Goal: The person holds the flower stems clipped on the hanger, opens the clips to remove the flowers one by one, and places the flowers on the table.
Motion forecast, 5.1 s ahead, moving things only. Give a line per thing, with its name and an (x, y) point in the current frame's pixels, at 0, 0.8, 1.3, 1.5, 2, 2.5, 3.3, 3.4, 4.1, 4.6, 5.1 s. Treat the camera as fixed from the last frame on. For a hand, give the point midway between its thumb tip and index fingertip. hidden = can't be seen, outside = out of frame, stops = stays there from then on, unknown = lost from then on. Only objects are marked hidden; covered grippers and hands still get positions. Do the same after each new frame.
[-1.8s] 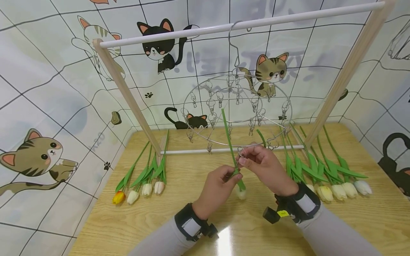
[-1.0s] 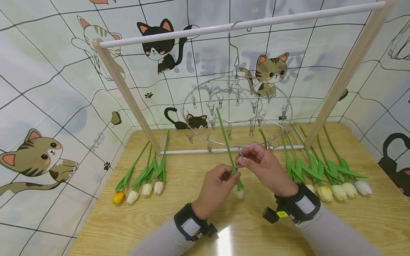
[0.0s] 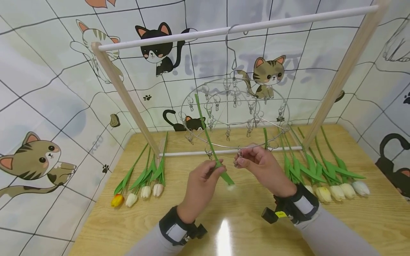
white tulip: (213, 152) (175, 149) (173, 161) (172, 163) stops
left hand: (227, 168) (182, 155) (174, 156) (173, 157) (173, 159) (173, 161) (174, 143) (178, 141) (230, 150) (226, 149) (219, 146)
right hand: (240, 159) (240, 160) (239, 161) (239, 161) (238, 162) (238, 162) (237, 162) (237, 162) (237, 163) (233, 166) (248, 167)

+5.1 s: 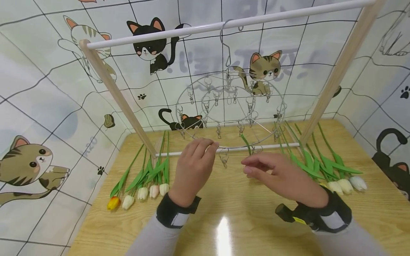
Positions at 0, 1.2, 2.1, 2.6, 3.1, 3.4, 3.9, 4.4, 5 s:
pink tulip: (249, 149) (249, 149) (249, 149) (237, 161) stops
left hand: (216, 145) (205, 140) (231, 162) (247, 165) (247, 170) stops
right hand: (246, 166) (271, 139) (271, 140) (269, 140) (270, 140) (266, 143) (252, 169) (244, 159) (241, 159)

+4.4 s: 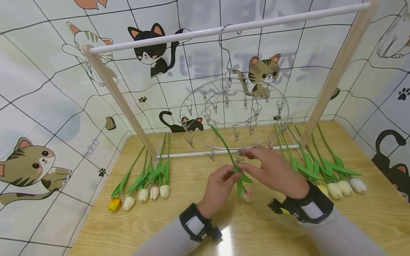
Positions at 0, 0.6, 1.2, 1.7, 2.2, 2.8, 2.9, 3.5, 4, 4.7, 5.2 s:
pink tulip: (234, 163) (234, 164) (234, 164) (234, 163) (234, 163) (235, 164) (235, 164) (223, 164) (177, 145) (176, 158) (175, 160)
left hand: (245, 173) (245, 173) (246, 174) (246, 174) (246, 173) (246, 173) (246, 174) (238, 175) (192, 155) (179, 157) (177, 161)

